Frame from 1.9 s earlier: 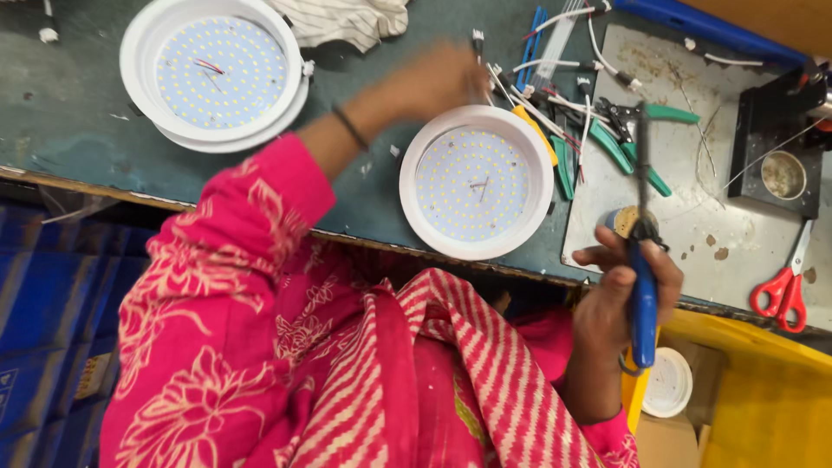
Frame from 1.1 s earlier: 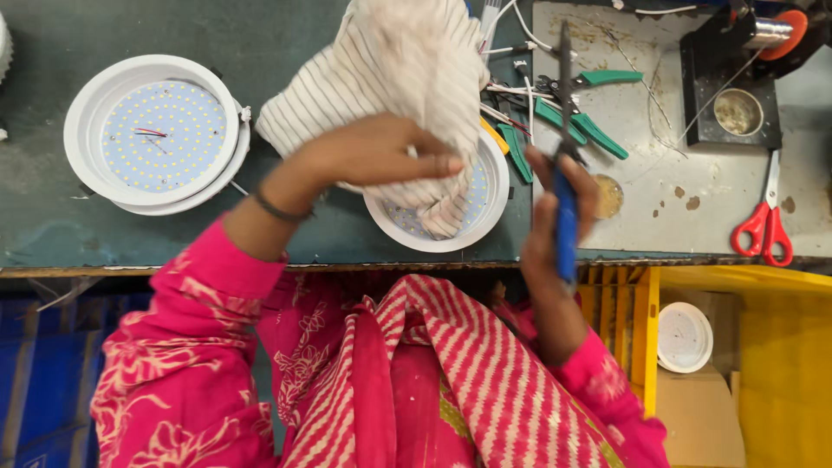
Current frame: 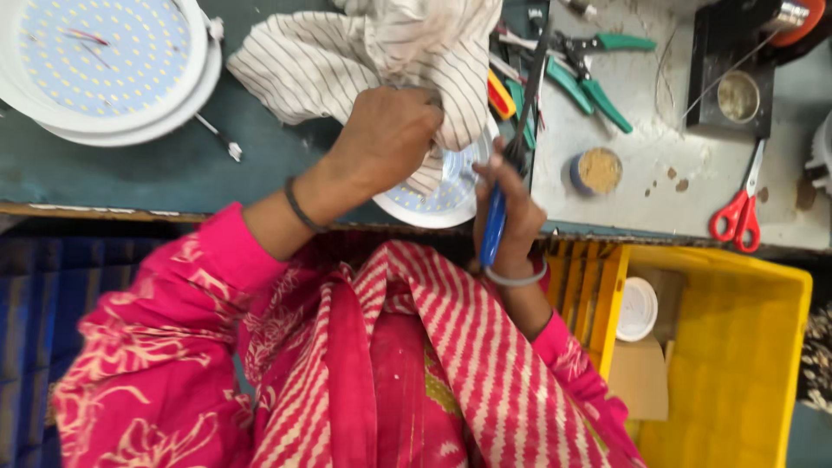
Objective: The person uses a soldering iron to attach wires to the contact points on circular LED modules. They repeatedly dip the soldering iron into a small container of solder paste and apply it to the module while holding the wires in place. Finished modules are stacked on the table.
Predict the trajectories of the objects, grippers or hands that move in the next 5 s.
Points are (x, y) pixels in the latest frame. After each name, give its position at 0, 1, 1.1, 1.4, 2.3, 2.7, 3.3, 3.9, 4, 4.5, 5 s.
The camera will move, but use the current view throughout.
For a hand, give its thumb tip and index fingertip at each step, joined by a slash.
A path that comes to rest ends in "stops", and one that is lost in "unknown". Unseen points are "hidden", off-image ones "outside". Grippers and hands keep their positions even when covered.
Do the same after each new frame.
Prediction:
blue-handled soldering iron: (512, 161) (513, 174) (510, 176) (521, 176) (540, 181) (537, 117) (528, 170) (554, 131) (555, 127) (555, 138) (541, 163)
round white LED module: (439, 175) (426, 147) (429, 165) (434, 162) (445, 140) (439, 122) (457, 163) (458, 157) (460, 157) (455, 158) (451, 159)
striped white cloth: (383, 72) (347, 7) (357, 37) (372, 37) outside stops
left hand: (422, 131)/(419, 132) (404, 84)/(375, 104) (431, 136)/(398, 128) (428, 113)/(408, 107) (383, 119)/(408, 82) (414, 158)/(416, 100) (457, 166)/(454, 152) (451, 167)/(445, 152) (451, 169)/(442, 157) (440, 153)/(431, 149) (448, 171)/(454, 165)
right hand: (480, 175)/(497, 156) (468, 186)/(496, 177) (467, 187)/(493, 178) (471, 188)/(506, 179) (477, 197)/(532, 173) (478, 159)/(531, 112) (482, 208)/(522, 165) (500, 194)/(542, 140) (501, 194)/(542, 140) (485, 199)/(546, 149) (463, 241)/(528, 175)

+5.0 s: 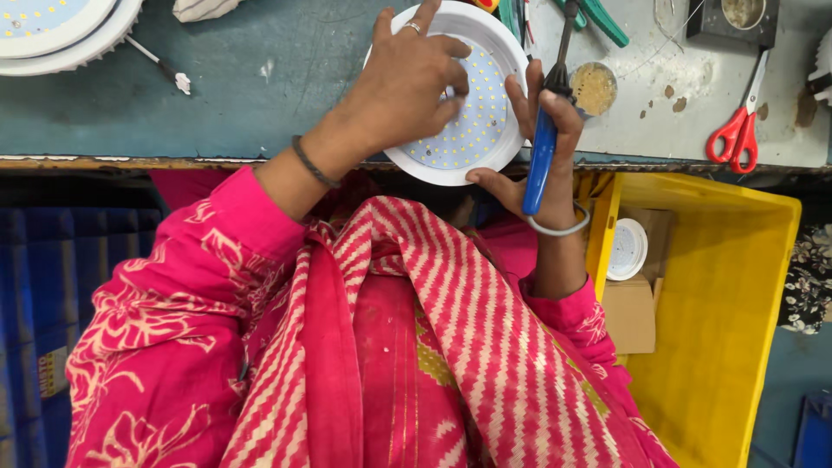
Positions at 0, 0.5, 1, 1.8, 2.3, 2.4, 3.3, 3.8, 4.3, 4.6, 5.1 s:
blue-handled soldering iron: (555, 88) (708, 91) (721, 90) (575, 87) (567, 87) (566, 87) (749, 114) (749, 139) (735, 162) (743, 134) (735, 126)
round white LED module: (450, 94) (476, 99) (484, 108) (467, 103) (466, 103) (467, 102) (477, 105) (474, 114) stops
small solder paste container: (591, 90) (591, 90) (634, 109) (514, 122) (509, 122) (508, 121) (655, 126) (663, 132) (656, 121) stops
left hand: (447, 106)/(454, 98) (477, 120)/(472, 113) (477, 121)/(477, 114) (463, 121)/(465, 106) (465, 119)/(466, 107) (464, 120)/(466, 107) (460, 113)/(457, 111) (459, 122)/(458, 116) (466, 124)/(462, 118) stops
right hand: (466, 183)/(541, 102) (587, 142)/(695, 90) (596, 134)/(713, 88) (501, 158)/(553, 101) (494, 153)/(542, 105) (493, 151)/(541, 104) (623, 143)/(726, 120) (638, 150)/(745, 120) (758, 164)/(756, 154) (770, 126)/(765, 123) (764, 114)/(751, 115)

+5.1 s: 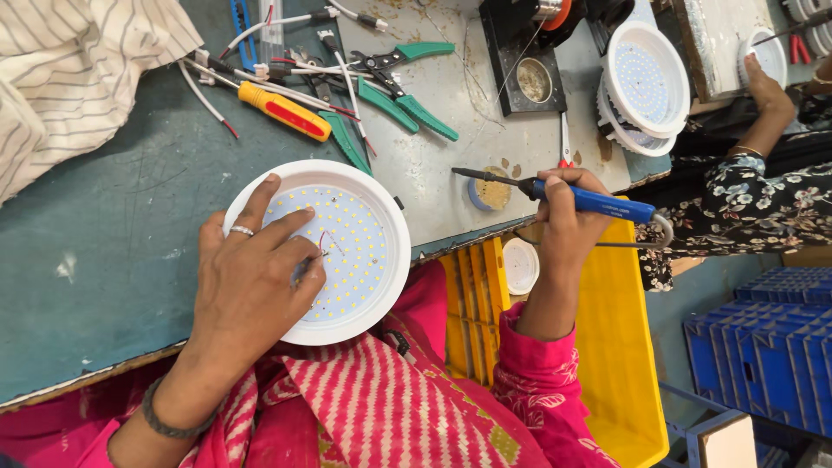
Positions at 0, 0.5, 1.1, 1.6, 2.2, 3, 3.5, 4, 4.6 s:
blue-handled soldering iron: (538, 190) (545, 229) (441, 256) (446, 250) (439, 250) (443, 245) (448, 243) (490, 229) (402, 218)
round white LED module: (318, 251) (318, 249) (312, 245) (311, 243) (310, 243) (312, 242) (308, 242) (311, 252) (229, 230)
left hand: (314, 263)/(307, 258) (308, 264)/(301, 259) (300, 261)/(296, 257) (302, 263)/(296, 252) (302, 255)/(294, 247) (302, 255)/(294, 239) (299, 259)/(292, 240) (300, 327)/(281, 302) (273, 179)/(276, 159)
right hand: (554, 179)/(546, 179) (578, 225)/(568, 219) (461, 249)/(454, 239) (470, 242)/(463, 233) (461, 242)/(454, 234) (466, 237)/(459, 229) (476, 236)/(467, 228) (525, 237)/(512, 223) (403, 274)/(405, 224)

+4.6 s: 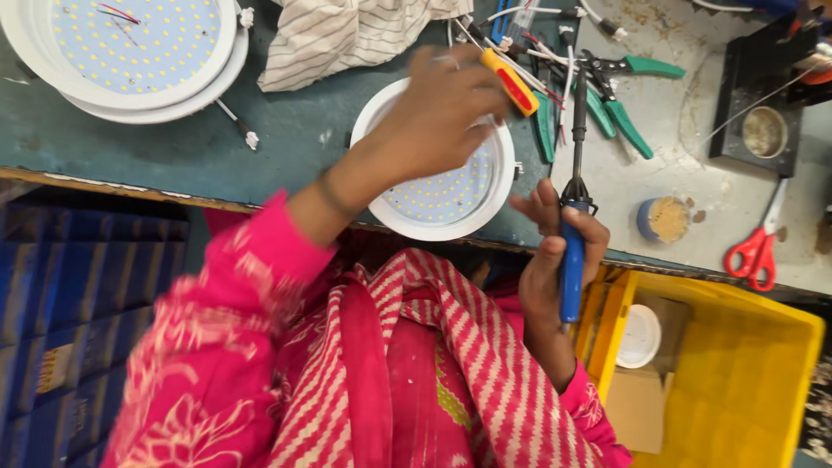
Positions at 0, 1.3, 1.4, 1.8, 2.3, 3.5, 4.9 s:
blue-handled soldering iron: (576, 203) (553, 181) (553, 182) (555, 184) (563, 184) (571, 152) (553, 271)
round white LED module: (433, 160) (461, 207) stops
left hand: (482, 136)/(495, 120) (448, 226)/(455, 203) (446, 231)/(455, 198) (445, 236)/(453, 200) (444, 219)/(451, 210) (445, 213)/(453, 212) (448, 210)/(451, 195)
right hand: (555, 249)/(572, 213) (518, 231)/(540, 189) (518, 230)/(540, 192) (519, 233)/(540, 196) (526, 219)/(546, 190) (519, 204)/(559, 161) (578, 275)/(569, 263)

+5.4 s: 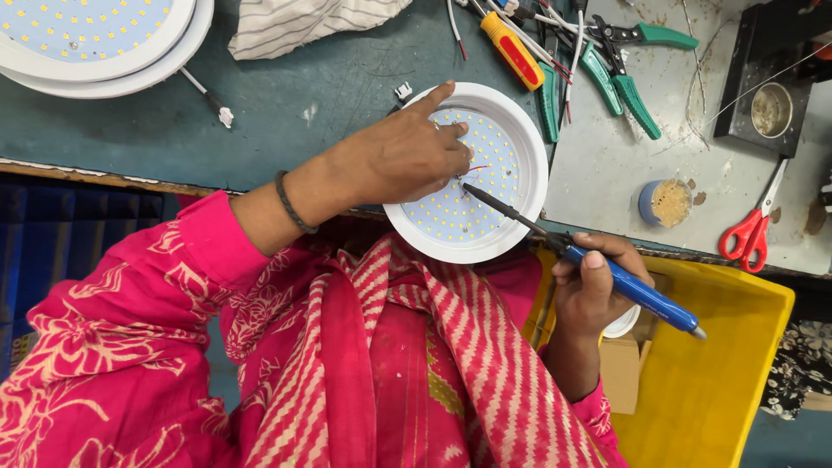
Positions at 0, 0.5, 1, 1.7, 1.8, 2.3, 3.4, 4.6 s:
blue-handled soldering iron: (567, 248) (607, 240) (555, 182) (569, 177) (601, 194) (762, 209) (576, 163) (733, 189)
small solder paste container: (666, 203) (666, 203) (666, 203) (666, 203) (666, 203) (666, 193) (502, 188) (640, 177)
left hand: (449, 176)/(461, 166) (455, 154)/(463, 154) (454, 165)/(464, 159) (456, 184)/(453, 169) (456, 188)/(455, 174) (473, 181)/(473, 168) (463, 177)/(460, 159) (455, 180)/(450, 170)
right hand: (600, 256)/(588, 241) (622, 278)/(626, 243) (488, 214)/(532, 190) (505, 215)/(548, 192) (526, 216)/(584, 201) (631, 197)/(733, 193) (480, 211)/(537, 179) (645, 187)/(718, 185)

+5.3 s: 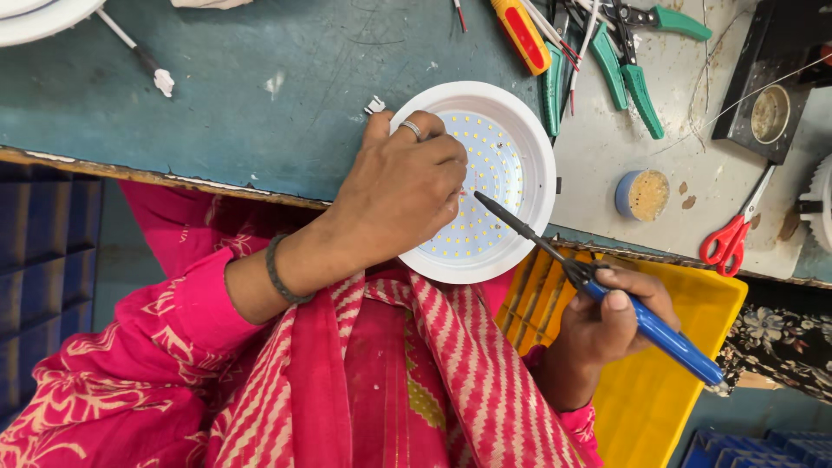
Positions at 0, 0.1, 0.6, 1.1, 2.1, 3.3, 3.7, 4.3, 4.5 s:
blue-handled soldering iron: (586, 278) (579, 275) (572, 270) (584, 270) (598, 273) (649, 257) (526, 198) (548, 177) (568, 160)
round white LED module: (469, 182) (467, 182) (464, 183) (466, 182) (468, 181) hidden (424, 195) (434, 182) (443, 180)
right hand: (626, 297)/(633, 283) (617, 292)/(628, 279) (611, 286)/(605, 272) (626, 283)/(637, 274) (643, 286)/(643, 275) (646, 313)/(668, 261) (480, 231)/(510, 204) (491, 221)/(531, 193) (502, 210)/(546, 179)

